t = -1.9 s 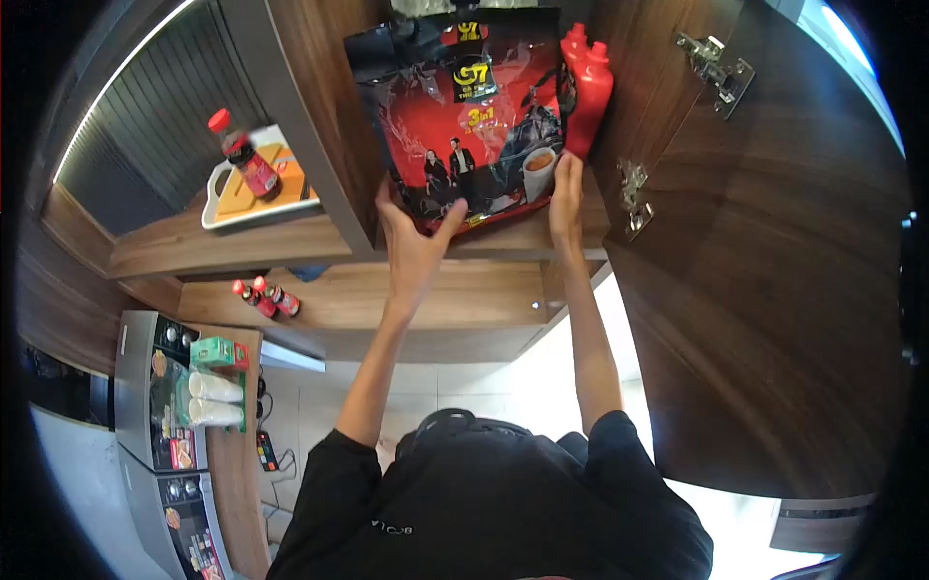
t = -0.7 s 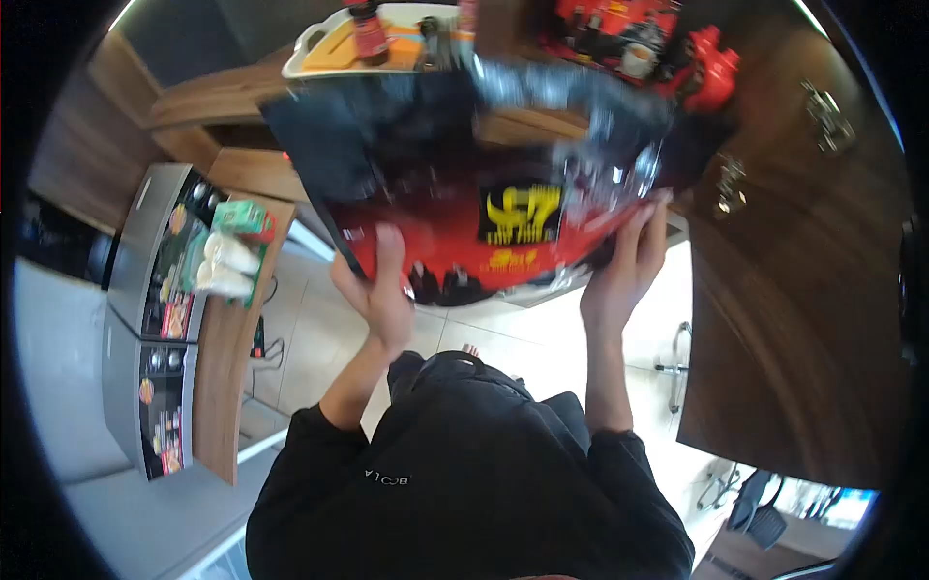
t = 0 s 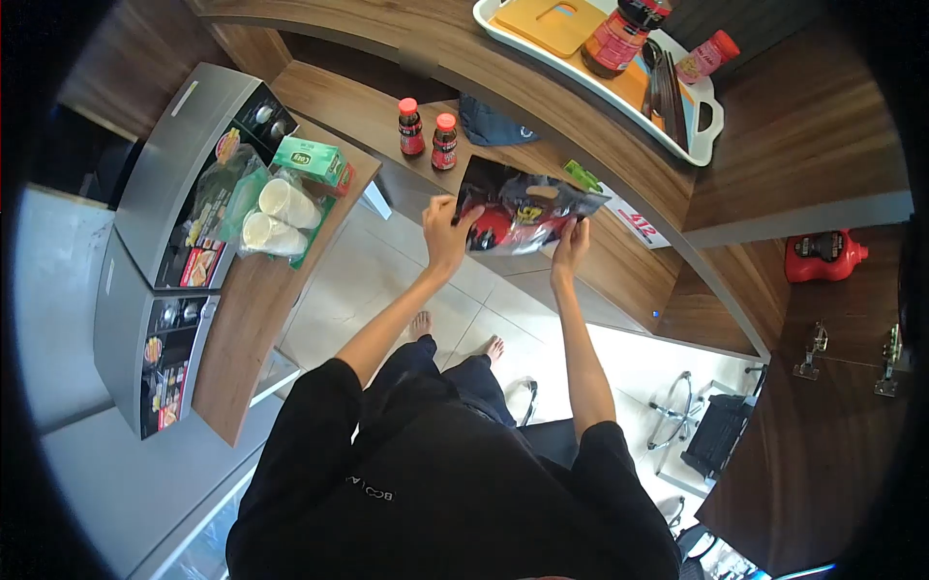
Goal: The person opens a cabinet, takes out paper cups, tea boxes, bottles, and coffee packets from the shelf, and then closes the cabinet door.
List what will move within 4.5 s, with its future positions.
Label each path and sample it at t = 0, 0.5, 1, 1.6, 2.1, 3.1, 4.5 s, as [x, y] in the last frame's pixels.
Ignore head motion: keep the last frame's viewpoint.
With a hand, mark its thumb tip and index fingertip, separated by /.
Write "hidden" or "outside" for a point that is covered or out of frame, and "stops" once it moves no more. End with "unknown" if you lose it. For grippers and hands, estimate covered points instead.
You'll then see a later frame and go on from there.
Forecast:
red and black G7 coffee bag: [523, 210] [509, 159] [521, 174] stops
red Chin-Su chili sauce bottle: [823, 255] [823, 255] [823, 255] [826, 257] [826, 234] [798, 228] [797, 227]
red Chin-Su chili sauce bottle: [842, 219] [842, 219] [842, 219] [842, 219] [842, 219] [829, 228] [817, 204]
left hand: [478, 207]/[462, 203] [480, 174]/[455, 145] [620, 333]/[629, 314] [801, 276]/[788, 250] [819, 266]/[809, 234] [786, 263]/[789, 226] [785, 261]/[784, 232]
right hand: [571, 216]/[563, 220] [561, 196]/[576, 184] [603, 343]/[616, 331] [790, 271]/[815, 282] [787, 274]/[798, 264] [805, 232]/[828, 247] [796, 206]/[818, 218]

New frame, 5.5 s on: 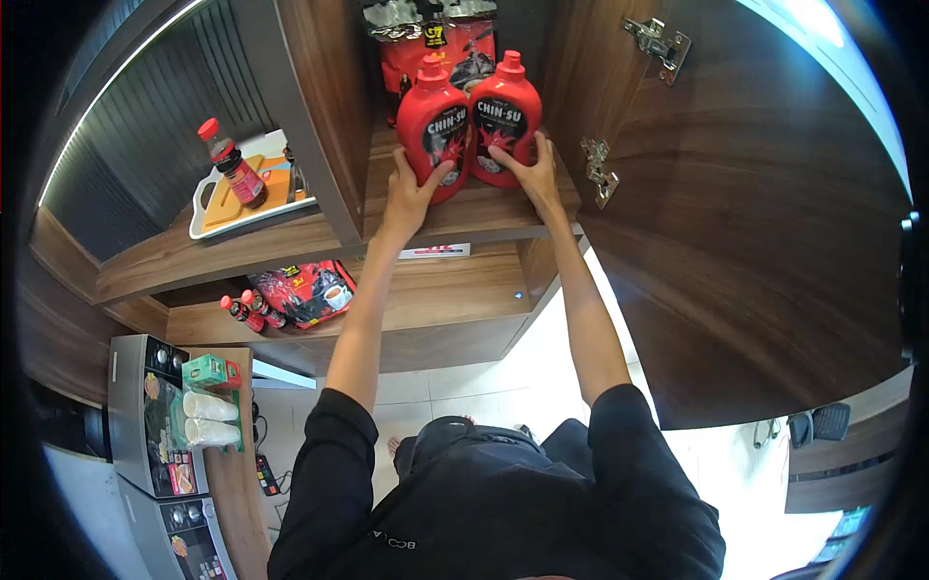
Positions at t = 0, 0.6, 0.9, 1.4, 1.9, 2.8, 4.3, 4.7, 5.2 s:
red Chin-Su chili sauce bottle: [434, 130] [422, 159] [416, 173] [404, 297] [338, 380] [290, 413] [367, 289] stops
red Chin-Su chili sauce bottle: [504, 122] [495, 149] [496, 162] [485, 255] [429, 340] [402, 278] stops
left hand: [450, 166]/[418, 150] [453, 197]/[416, 168] [452, 216]/[408, 192] [448, 298]/[414, 272] [380, 384]/[364, 380] [328, 424]/[309, 415] [445, 320]/[429, 316] [442, 157]/[419, 150] [419, 103]/[390, 105]
right hand: [492, 153]/[522, 134] [464, 187]/[506, 147] [467, 204]/[509, 164] [446, 272]/[499, 229] [420, 346]/[435, 322] [394, 307]/[423, 278] [455, 318]/[457, 294] [480, 121]/[494, 111] [488, 91]/[501, 85]

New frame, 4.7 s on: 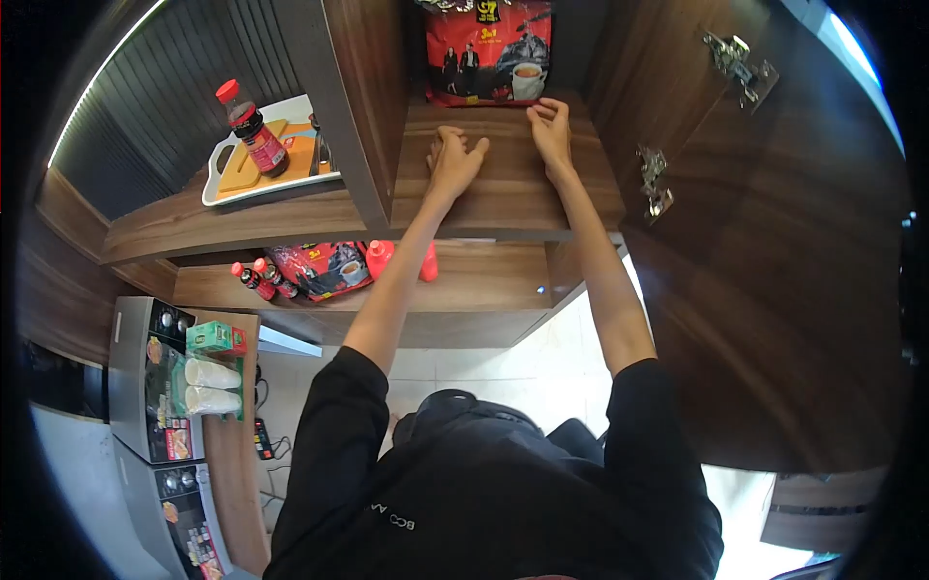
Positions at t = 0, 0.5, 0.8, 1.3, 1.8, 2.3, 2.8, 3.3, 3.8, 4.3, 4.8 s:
red and black G7 coffee bag: [488, 49] [488, 37] [489, 38] [508, 47] [527, 76] [520, 145] [452, 301] [455, 313] [483, 268] stops
left hand: [483, 143]/[459, 131] [463, 80]/[430, 79] [463, 85]/[430, 80] [463, 54]/[424, 49] [492, 102]/[467, 94] [459, 168]/[446, 158] [394, 341]/[383, 342] [431, 337]/[429, 340] [459, 285]/[449, 276] [380, 442]/[354, 444] [396, 423]/[391, 421]
right hand: [528, 108]/[543, 100] [539, 78]/[551, 72] [547, 82]/[554, 78] [566, 36]/[575, 36] [586, 76]/[582, 83] [624, 129]/[606, 132] [575, 286]/[572, 272] [505, 291]/[503, 290] [529, 247]/[536, 239] [559, 396]/[561, 391] [704, 412]/[704, 391]

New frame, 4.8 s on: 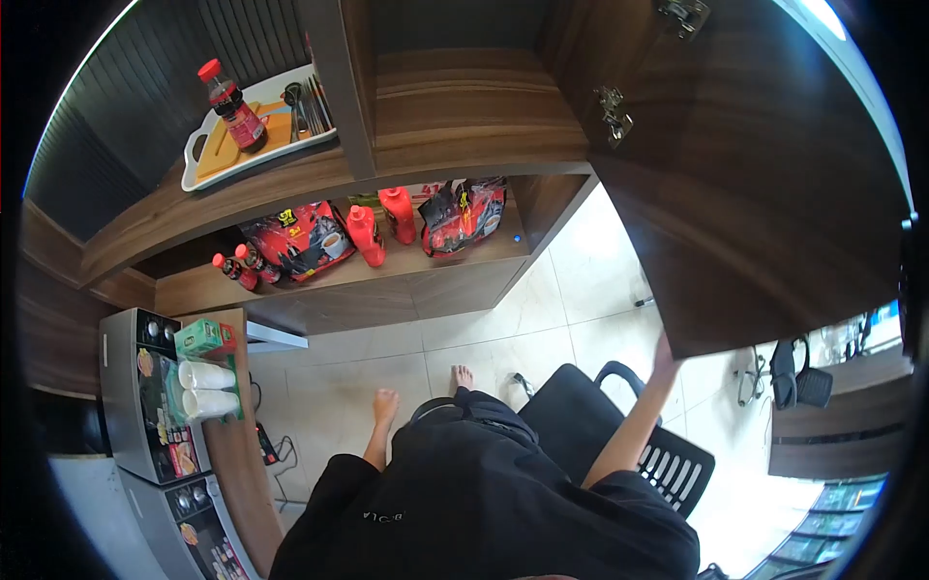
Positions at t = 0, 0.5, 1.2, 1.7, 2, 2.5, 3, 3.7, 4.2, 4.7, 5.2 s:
dark wooden cabinet door: [755, 188] [752, 199] [715, 178] [676, 144] [615, 111] [505, 98] stops
left hand: [396, 392]/[391, 391] [360, 449]/[359, 450] [362, 483]/[357, 484] [357, 468]/[354, 467] [357, 481]/[353, 482] [357, 437]/[353, 434] [461, 469]/[458, 474] [506, 407]/[503, 402] [492, 364]/[484, 352] [409, 459]/[404, 462] [417, 427]/[413, 428]
right hand: [695, 324]/[690, 306] [675, 355]/[711, 340] [539, 380]/[610, 364] [493, 363]/[565, 347] [440, 344]/[471, 314] [415, 431]/[414, 416] [414, 477]/[415, 466] [457, 427]/[456, 420] [492, 385]/[489, 382] [512, 273]/[513, 250] [510, 262]/[516, 236]

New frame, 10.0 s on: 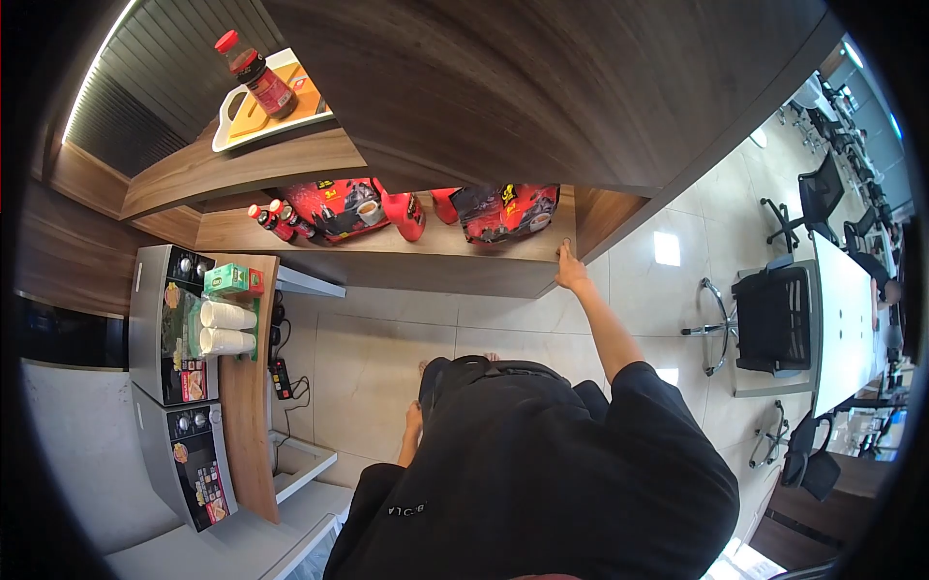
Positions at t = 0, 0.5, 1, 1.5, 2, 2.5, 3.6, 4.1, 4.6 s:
left hand: [427, 401]/[422, 405] [418, 394]/[414, 397] [395, 383]/[395, 388] [424, 380]/[422, 389] [403, 252]/[392, 252] [369, 111]/[301, 117] [366, 107]/[353, 102] stops
right hand: [560, 276]/[559, 250] [556, 276]/[561, 246] [530, 295]/[547, 256] [535, 353]/[536, 345] [544, 385]/[543, 380] [548, 393]/[551, 386] [542, 381]/[544, 374] [562, 204]/[561, 192] unknown

